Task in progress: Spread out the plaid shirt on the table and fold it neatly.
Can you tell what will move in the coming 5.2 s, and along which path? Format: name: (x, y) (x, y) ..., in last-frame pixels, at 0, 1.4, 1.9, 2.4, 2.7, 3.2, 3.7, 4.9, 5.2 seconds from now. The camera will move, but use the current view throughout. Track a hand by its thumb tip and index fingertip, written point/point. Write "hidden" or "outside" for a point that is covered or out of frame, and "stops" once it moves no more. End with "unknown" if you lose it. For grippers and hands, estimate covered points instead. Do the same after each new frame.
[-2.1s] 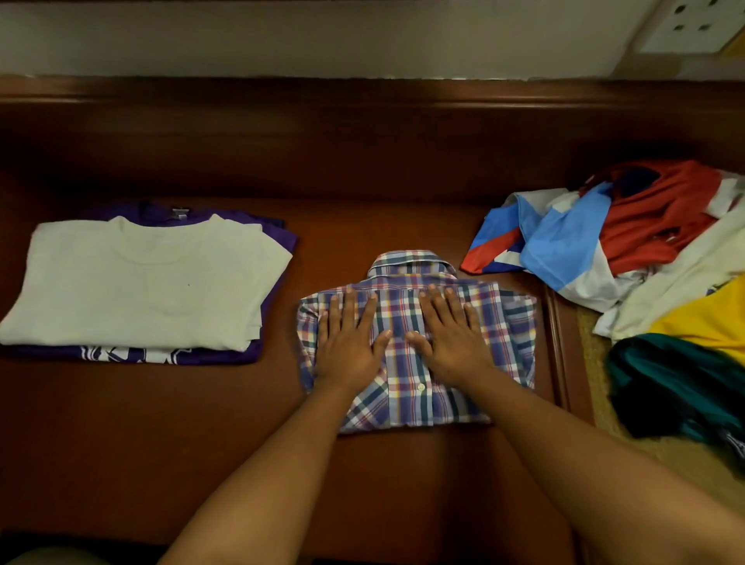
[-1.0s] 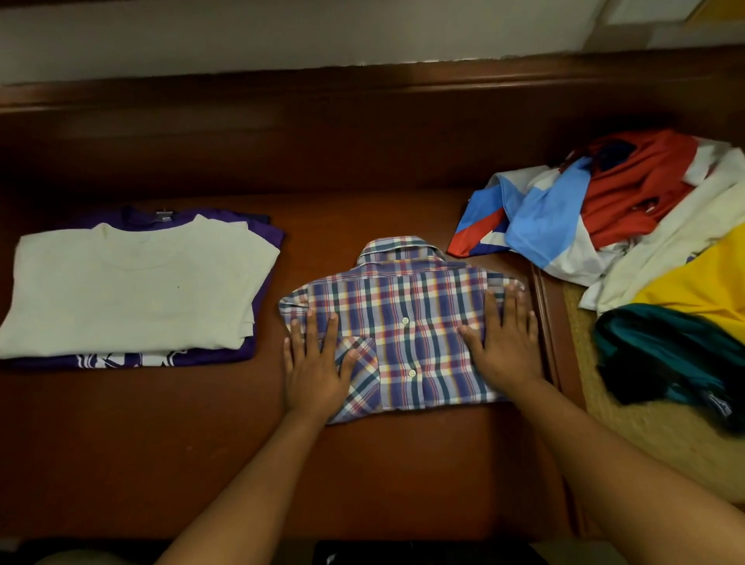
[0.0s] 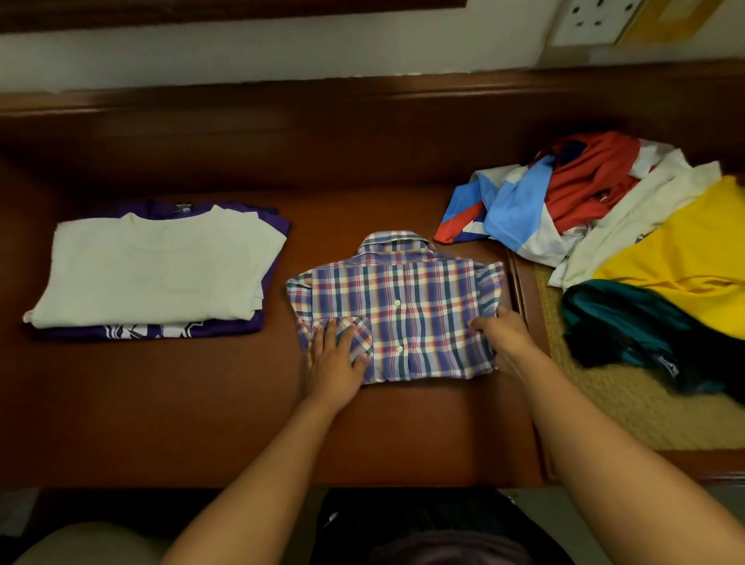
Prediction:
purple plaid shirt: (398, 315) (415, 269) (392, 314) stops
left hand: (364, 349)/(350, 321) (334, 266)/(362, 255) (298, 342)/(303, 337) (344, 280)/(335, 285) (357, 281)/(347, 283) (361, 272)/(352, 256) (368, 271)/(380, 263) (389, 262)/(385, 257) (375, 273)/(375, 262)
right hand: (471, 322)/(471, 308) (479, 303)/(457, 313) (486, 328)/(492, 311) (420, 265)/(428, 270) (417, 270)/(425, 273) (412, 260)/(417, 263) (413, 258)/(415, 259) (399, 272)/(398, 269) (393, 271)/(401, 257)

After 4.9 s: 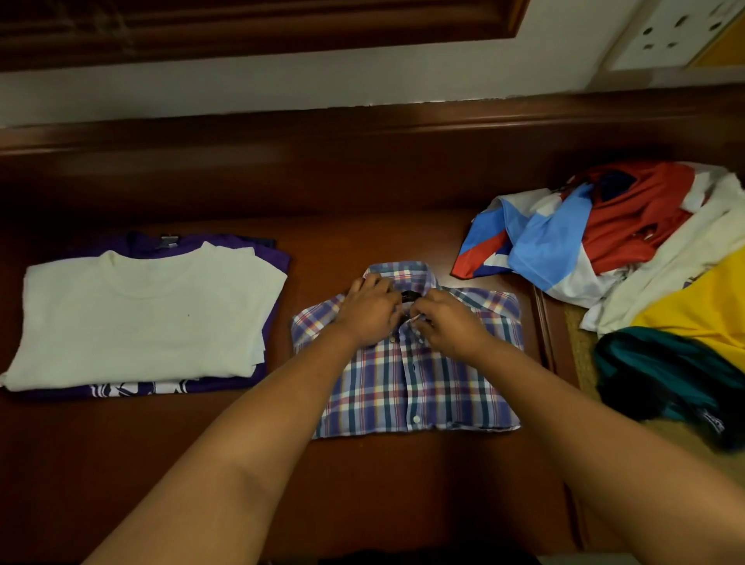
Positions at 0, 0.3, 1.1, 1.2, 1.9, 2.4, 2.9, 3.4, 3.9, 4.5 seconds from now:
purple plaid shirt: (407, 361) (408, 360) (409, 355) (409, 357) (410, 359) (409, 363) (391, 369) (190, 362) (119, 317) (120, 321)
left hand: (403, 305)/(398, 296) (389, 320)/(388, 307) (342, 357)/(319, 330) (325, 362)/(288, 350) (340, 356)/(319, 314) (328, 359)/(325, 325) (292, 367)/(284, 323) (66, 364)/(61, 317) (17, 314)/(19, 274) (81, 345)/(81, 313)
right hand: (415, 319)/(414, 314) (408, 317)/(417, 299) (493, 332)/(521, 312) (495, 328)/(523, 317) (482, 339)/(513, 297) (482, 344)/(484, 299) (475, 342)/(482, 291) (278, 332)/(283, 277) (195, 296)/(198, 252) (157, 338)/(191, 298)

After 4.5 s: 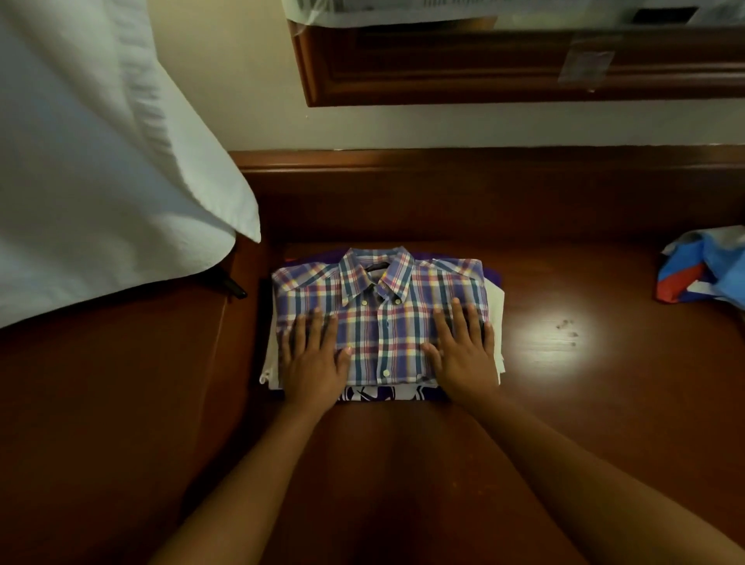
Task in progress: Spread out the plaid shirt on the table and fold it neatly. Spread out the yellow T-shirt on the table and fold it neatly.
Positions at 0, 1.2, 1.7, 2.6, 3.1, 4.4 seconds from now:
left hand: (346, 346)/(330, 318) (596, 393)/(560, 346) outside outside outside outside
right hand: (426, 341)/(439, 308) (671, 421)/(673, 373) outside outside outside outside

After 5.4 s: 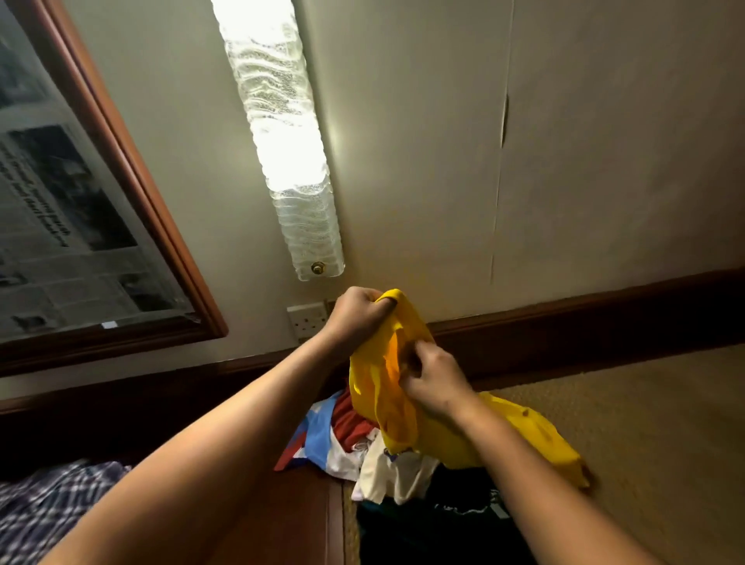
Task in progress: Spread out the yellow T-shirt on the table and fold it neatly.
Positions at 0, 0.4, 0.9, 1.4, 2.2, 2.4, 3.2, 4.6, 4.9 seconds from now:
yellow T-shirt: (425, 402) (319, 430) outside outside outside outside outside outside outside
left hand: (394, 295)/(389, 314) (253, 319)/(256, 332) outside outside unknown
right hand: (398, 373)/(401, 359) (331, 372)/(335, 368) outside outside unknown

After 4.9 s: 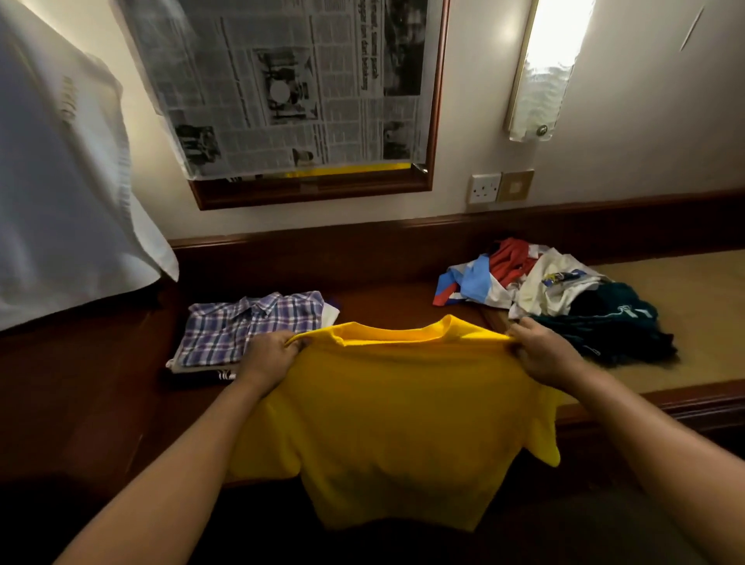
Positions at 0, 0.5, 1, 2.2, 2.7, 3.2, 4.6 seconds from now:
yellow T-shirt: (402, 419) (408, 358) (407, 340) (402, 369) (405, 372) (405, 374) (431, 342)
left hand: (304, 338)/(297, 355) (325, 297)/(321, 303) (332, 280)/(323, 284) (333, 451)/(333, 456) (314, 447)/(315, 450) (360, 452)/(350, 423) (450, 321)/(446, 304)
right hand: (512, 349)/(507, 343) (483, 293)/(481, 295) (468, 274)/(465, 269) (500, 426)/(501, 429) (513, 422)/(514, 414) (499, 419)/(510, 412) (511, 315)/(513, 320)

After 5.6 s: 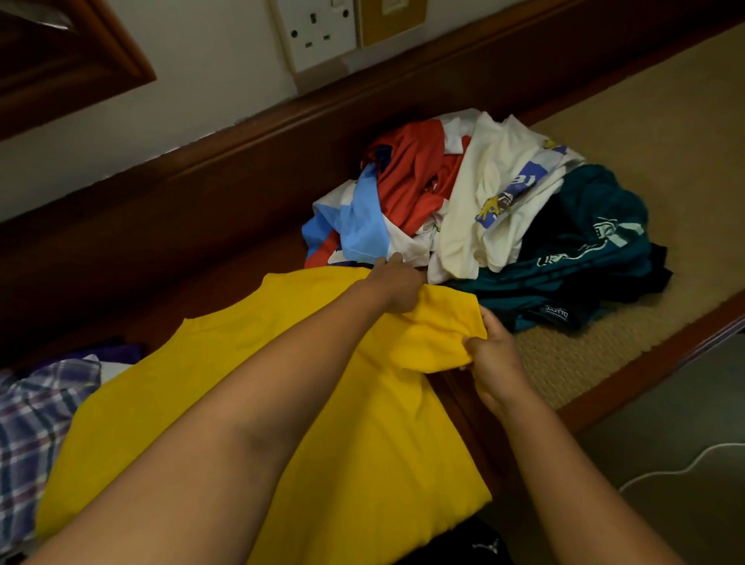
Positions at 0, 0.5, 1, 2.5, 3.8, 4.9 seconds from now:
yellow T-shirt: (320, 414) (307, 427) (290, 441) (297, 432) (299, 503) (292, 471)
left hand: (411, 291)/(422, 281) (340, 266)/(337, 262) (291, 336)/(275, 320) (301, 341)/(278, 314) (389, 527)/(373, 482) (340, 424)/(329, 414)
right hand: (462, 340)/(458, 303) (390, 339)/(353, 294) (388, 326)/(377, 317) (340, 363)/(344, 323) (487, 523)/(487, 521) (461, 535)/(470, 542)

